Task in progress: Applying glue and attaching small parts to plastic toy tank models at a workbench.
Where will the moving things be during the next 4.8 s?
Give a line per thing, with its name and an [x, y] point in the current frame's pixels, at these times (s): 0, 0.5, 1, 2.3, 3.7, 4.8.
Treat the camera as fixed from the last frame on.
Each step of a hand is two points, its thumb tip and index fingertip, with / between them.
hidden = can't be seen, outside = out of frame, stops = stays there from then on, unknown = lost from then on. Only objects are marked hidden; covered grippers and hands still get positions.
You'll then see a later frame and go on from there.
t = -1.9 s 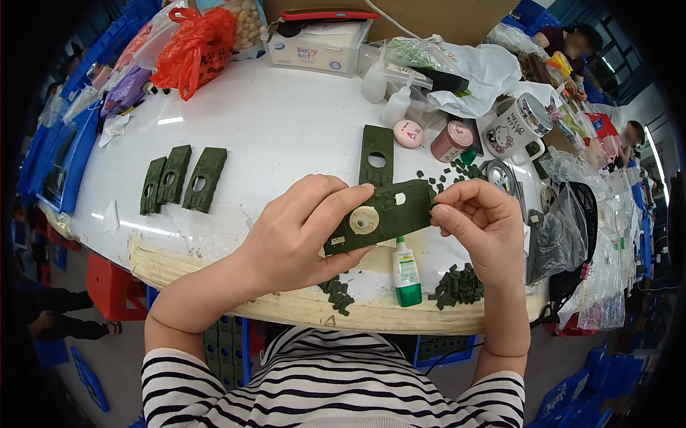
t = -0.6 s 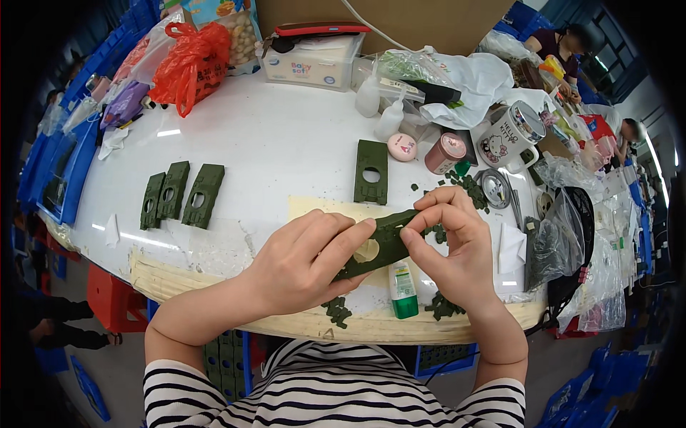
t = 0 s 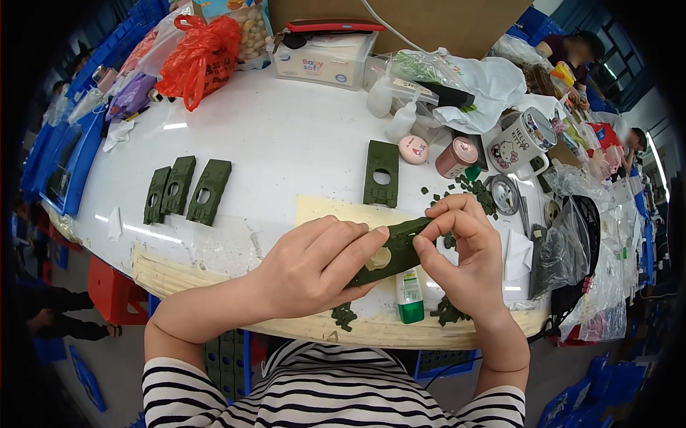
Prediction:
green toy tank hull: [392, 250] [393, 253] [388, 245] [347, 165] [358, 173] [390, 272]
small green plastic part: hidden hidden hidden [340, 322] hidden [449, 219]
left hand: [362, 272]/[382, 231] [365, 273]/[382, 233] [363, 269]/[380, 217] [337, 201]/[321, 131] [343, 208]/[330, 140] [356, 290]/[374, 201]
right hand: [420, 246]/[426, 241] [418, 245]/[428, 242] [417, 263]/[431, 214] [367, 326]/[358, 319] [360, 337]/[363, 330] [450, 230]/[449, 218]

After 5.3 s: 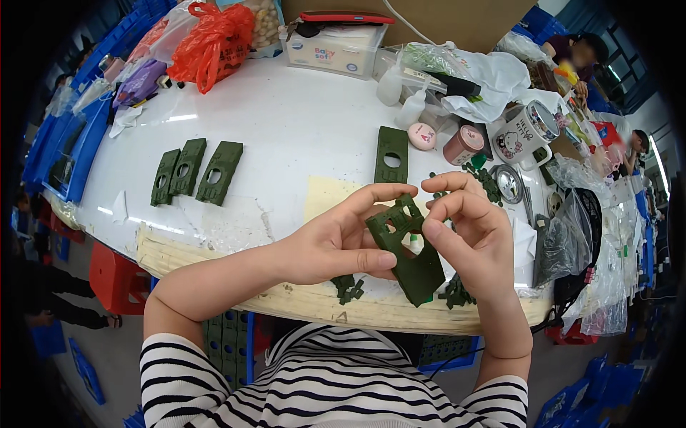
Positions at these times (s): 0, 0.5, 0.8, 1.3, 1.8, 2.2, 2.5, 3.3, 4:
green toy tank hull: [407, 250] [403, 249] [402, 248] [400, 249] [401, 269] [360, 259] [376, 221] [366, 199] [354, 180]
small green plastic part: [424, 219] [403, 232] [400, 231] [401, 233] hidden hidden hidden hidden hidden
small green plastic part: hidden hidden hidden hidden hidden hidden hidden [468, 264] [432, 199]
left hand: [396, 260]/[412, 186] [393, 262]/[411, 192] [394, 261]/[410, 191] [394, 264]/[414, 193] [386, 262]/[419, 207] [375, 219]/[408, 222] [395, 262]/[396, 172] [386, 229]/[389, 160] [370, 207]/[381, 144]
right hand: [427, 231]/[427, 226] [407, 240]/[411, 235] [407, 240]/[411, 236] [406, 242]/[415, 240] [429, 248]/[433, 210] [414, 277]/[422, 214] [423, 259]/[448, 205] [471, 259]/[475, 258] [434, 210]/[435, 199]

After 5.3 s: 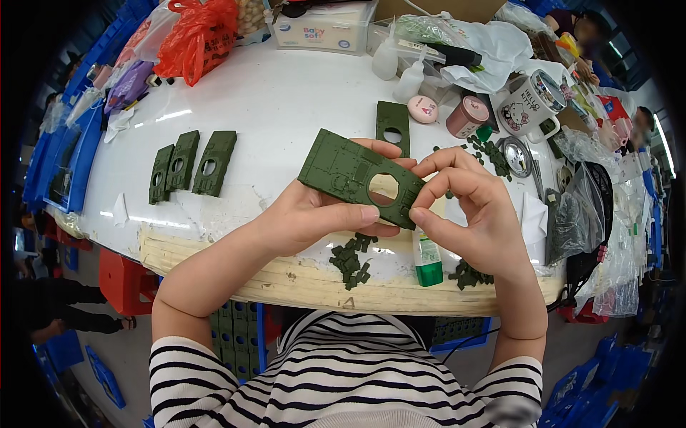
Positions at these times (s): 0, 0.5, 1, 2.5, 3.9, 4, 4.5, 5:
green toy tank hull: [361, 179] [362, 179] [353, 166] [363, 204] [289, 254] [263, 284] [122, 323] [186, 352]
small green plastic part: [411, 211] [409, 212] [402, 189] hidden hidden hidden hidden hidden
left hand: [382, 213]/[395, 145] [384, 213]/[396, 146] [365, 197]/[384, 131] [349, 219]/[412, 186] [277, 310]/[246, 245] [269, 301]/[234, 256] [140, 302]/[118, 281] [184, 348]/[184, 348]
right hand: [419, 219]/[423, 211] [417, 219]/[424, 209] [412, 224]/[414, 192] [402, 281]/[419, 163] [330, 278]/[280, 226] [310, 278]/[261, 229] [414, 315]/[407, 263] [445, 316]/[442, 297]

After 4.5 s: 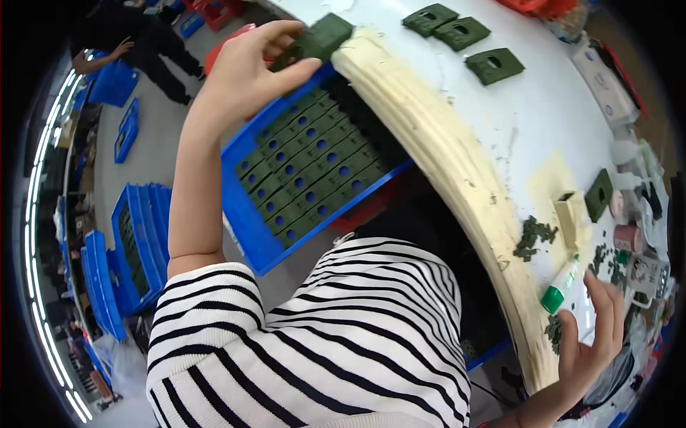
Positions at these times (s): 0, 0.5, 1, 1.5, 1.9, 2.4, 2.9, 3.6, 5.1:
green toy tank hull: [314, 43] [241, 164] [243, 152] [244, 155] [244, 157] [235, 161] [235, 161] hidden hidden
green toy tank hull: [494, 65] [494, 65] [494, 65] [494, 65] [494, 65] [494, 65] [502, 71] [227, 176] [237, 191]
green toy tank hull: [462, 33] [462, 33] [462, 33] [462, 33] [462, 33] [462, 33] [476, 44] [226, 181] [242, 201]
left hand: [308, 67]/[303, 33] [241, 160]/[238, 160] [246, 157]/[239, 153] [245, 166]/[237, 150] [244, 167]/[239, 153] [333, 90]/[319, 71] [496, 92]/[475, 54] [235, 176]/[220, 186] [238, 179]/[230, 183]
right hand: [555, 314]/[592, 274] [563, 334]/[574, 318] [553, 335]/[567, 316] [550, 333]/[560, 316] [543, 340]/[560, 318] [529, 355]/[556, 329] [540, 366]/[556, 345] [504, 355]/[514, 331] [500, 361]/[510, 335]

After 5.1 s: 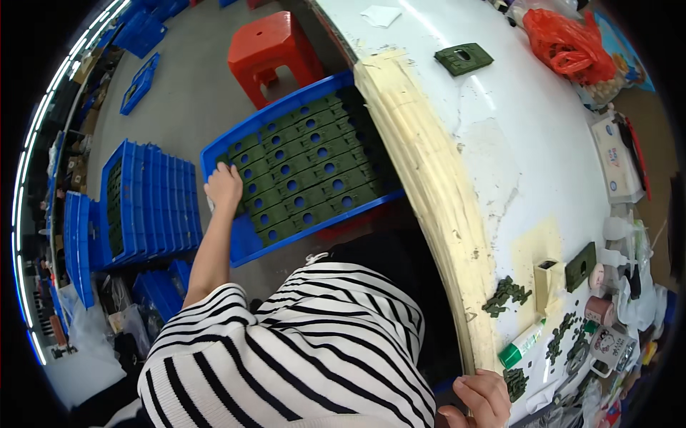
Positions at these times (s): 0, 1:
green toy tank hull: [463, 59] [234, 204]
left hand: [235, 165]/[226, 167] [244, 199]/[233, 174]
right hand: [447, 405]/[461, 385] [409, 410]/[416, 390]

